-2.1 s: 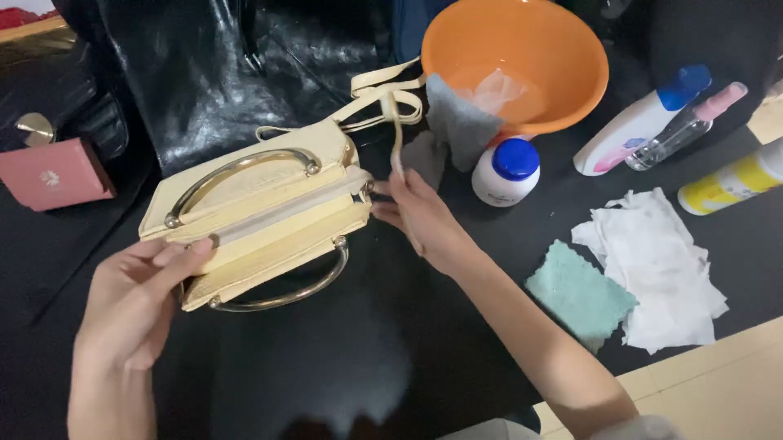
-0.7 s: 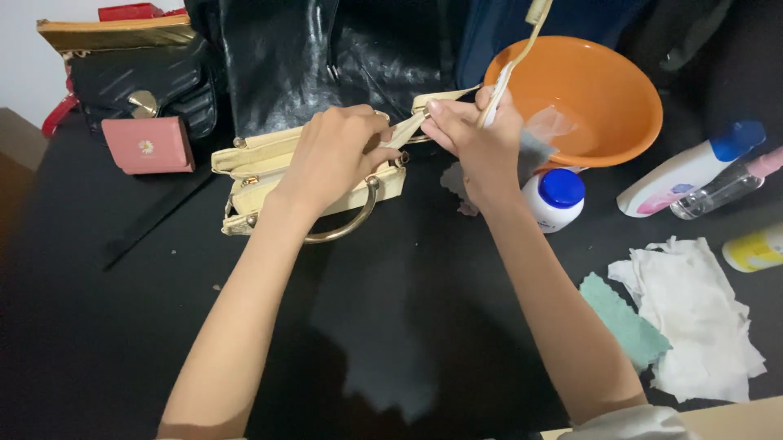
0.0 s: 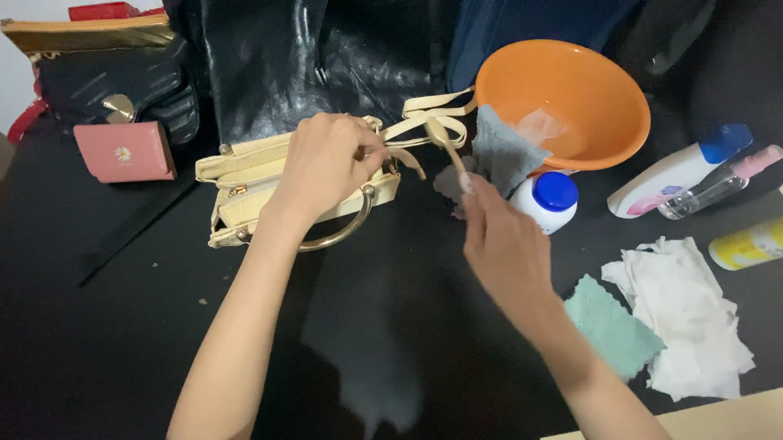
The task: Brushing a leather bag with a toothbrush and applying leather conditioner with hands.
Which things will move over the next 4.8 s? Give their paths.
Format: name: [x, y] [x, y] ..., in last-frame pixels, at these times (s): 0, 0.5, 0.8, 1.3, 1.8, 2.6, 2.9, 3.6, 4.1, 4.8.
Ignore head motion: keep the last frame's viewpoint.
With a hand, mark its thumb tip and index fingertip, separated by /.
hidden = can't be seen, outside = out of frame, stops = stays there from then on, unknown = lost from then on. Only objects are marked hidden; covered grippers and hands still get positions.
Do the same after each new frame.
toothbrush: [465, 181] [440, 211] [435, 211] [443, 198] [423, 216] [430, 245] [418, 211] [414, 212] [428, 260] [424, 217]
right hand: [470, 202]/[463, 187] [446, 232]/[447, 197] [443, 239]/[445, 194] [443, 229]/[455, 184] [429, 249]/[435, 201] [438, 267]/[439, 234] [419, 243]/[429, 199] [410, 244]/[423, 192] [446, 287]/[436, 240] [432, 258]/[435, 210]

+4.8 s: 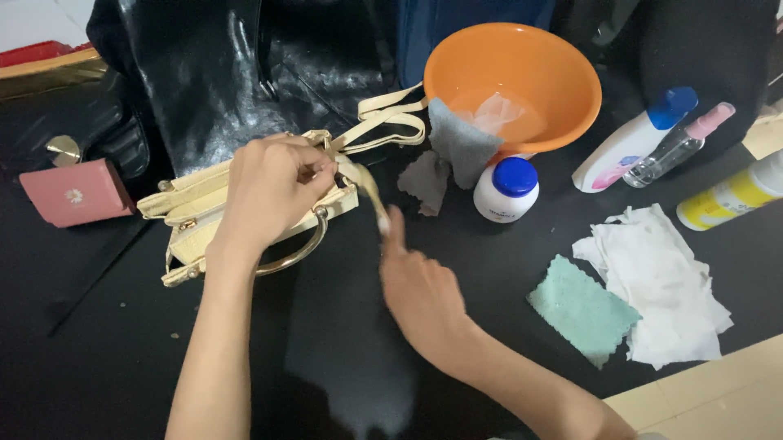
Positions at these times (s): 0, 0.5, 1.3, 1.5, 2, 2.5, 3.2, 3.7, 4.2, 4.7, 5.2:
cream leather handbag: [250, 208] [249, 207] [251, 206] [253, 206] [251, 208] [246, 215] [248, 209] [248, 209] [248, 209] [267, 196] [282, 218]
toothbrush: [384, 222] [395, 250] [417, 219] [392, 214] [399, 226] [598, 226] [609, 223] [602, 198] [599, 218] [575, 236] [575, 236]
left hand: [332, 168]/[325, 181] [320, 163]/[319, 187] [331, 169]/[327, 178] [329, 168]/[322, 182] [329, 170]/[327, 179] [363, 216]/[348, 188] unknown
right hand: [396, 263]/[395, 214] [407, 282]/[406, 231] [437, 237]/[426, 224] [411, 232]/[397, 216] [409, 242]/[396, 215] [604, 238]/[596, 210] [609, 234]/[604, 218] [607, 212]/[599, 197] [565, 210]/[563, 199] [343, 215]/[318, 179] [325, 178]/[326, 129]

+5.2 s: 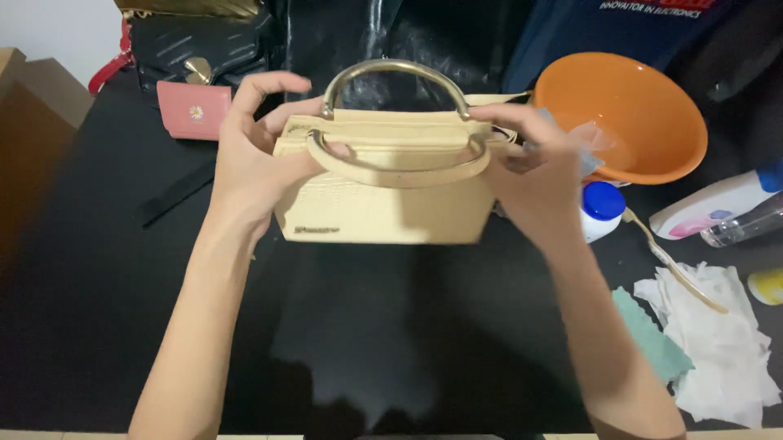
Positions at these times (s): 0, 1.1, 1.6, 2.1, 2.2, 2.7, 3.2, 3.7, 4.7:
cream leather handbag: [385, 177] [408, 211] [411, 198] [412, 211] [411, 211] [412, 215] [413, 216] [411, 216] [403, 186]
left hand: [347, 155]/[302, 82] [365, 152]/[369, 137] [375, 156]/[380, 112] [376, 156]/[375, 131] [378, 158]/[375, 134] [380, 203]/[374, 144] [372, 247]/[351, 158] [364, 253]/[364, 186] [364, 165]/[357, 164]
right hand: [460, 145]/[475, 102] [476, 114]/[457, 119] [478, 115]/[467, 78] [466, 137]/[460, 94] [468, 144]/[458, 103] [474, 175]/[489, 109] [501, 232]/[527, 137] [484, 245]/[507, 151] [431, 153]/[471, 95]

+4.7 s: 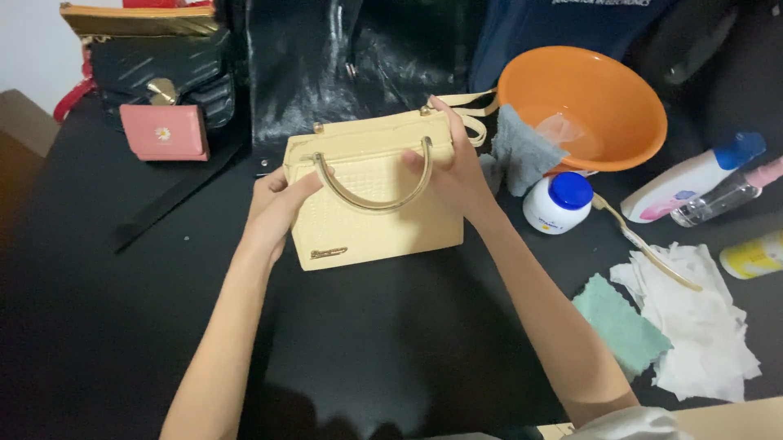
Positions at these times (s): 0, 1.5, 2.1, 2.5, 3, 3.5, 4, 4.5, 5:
cream shoulder strap: [465, 112] [465, 112] [465, 112] [465, 112] [429, 119] [432, 41] [383, 22] [447, 90] [315, 122]
left hand: [331, 171]/[326, 171] [280, 216]/[285, 216] [254, 198]/[261, 192] [286, 239]/[278, 174] [245, 276]/[232, 215] [246, 223]/[242, 209] [264, 93]/[276, 75] [200, 123]/[207, 121] [274, 147]/[272, 133]
right hand: [396, 154]/[432, 95] [416, 208]/[418, 190] [413, 223]/[416, 203] [436, 230]/[445, 198] [451, 138]/[432, 118] outside outside outside/[435, 1] [367, 105]/[358, 113]

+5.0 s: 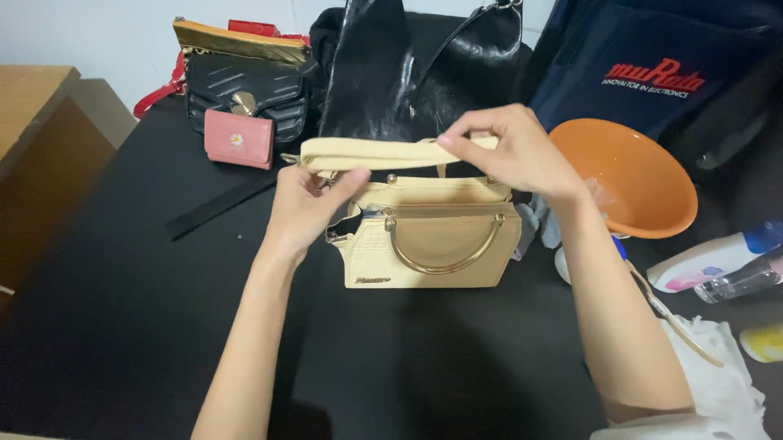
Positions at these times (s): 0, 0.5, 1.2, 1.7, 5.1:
cream shoulder strap: [398, 153] [408, 159] [451, 172] [461, 159] [412, 154]
left hand: [365, 169]/[362, 156] [390, 176]/[392, 141] [302, 191]/[312, 177] [303, 246]/[308, 229] [390, 398]/[417, 426]
right hand: [448, 146]/[440, 151] [435, 154]/[431, 133] [603, 68]/[591, 70] [526, 151]/[523, 145] [620, 296]/[644, 274]

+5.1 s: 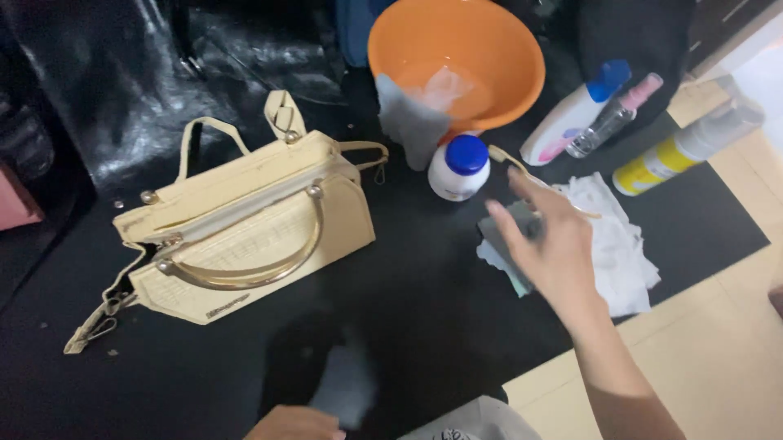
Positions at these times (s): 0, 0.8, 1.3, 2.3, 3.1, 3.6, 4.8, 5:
white conditioner jar: [456, 175] [368, 318] [345, 310] [338, 317] [339, 313] [349, 321] [322, 333] [322, 326]
blue jar lid: [466, 154] [346, 324] [369, 314] [336, 318] stops
left hand: [290, 432]/[339, 430] [370, 361]/[337, 285] [342, 358]/[310, 283] [320, 328]/[309, 301] [303, 324]/[313, 294] [340, 339]/[309, 297] [334, 376]/[271, 301] [338, 360]/[269, 296]
right hand: [485, 212]/[503, 176] [370, 350]/[358, 292] [400, 323]/[378, 287] [360, 399]/[346, 347] [409, 332]/[381, 315] [391, 323]/[409, 242] [386, 331]/[404, 257] [392, 340]/[405, 262]

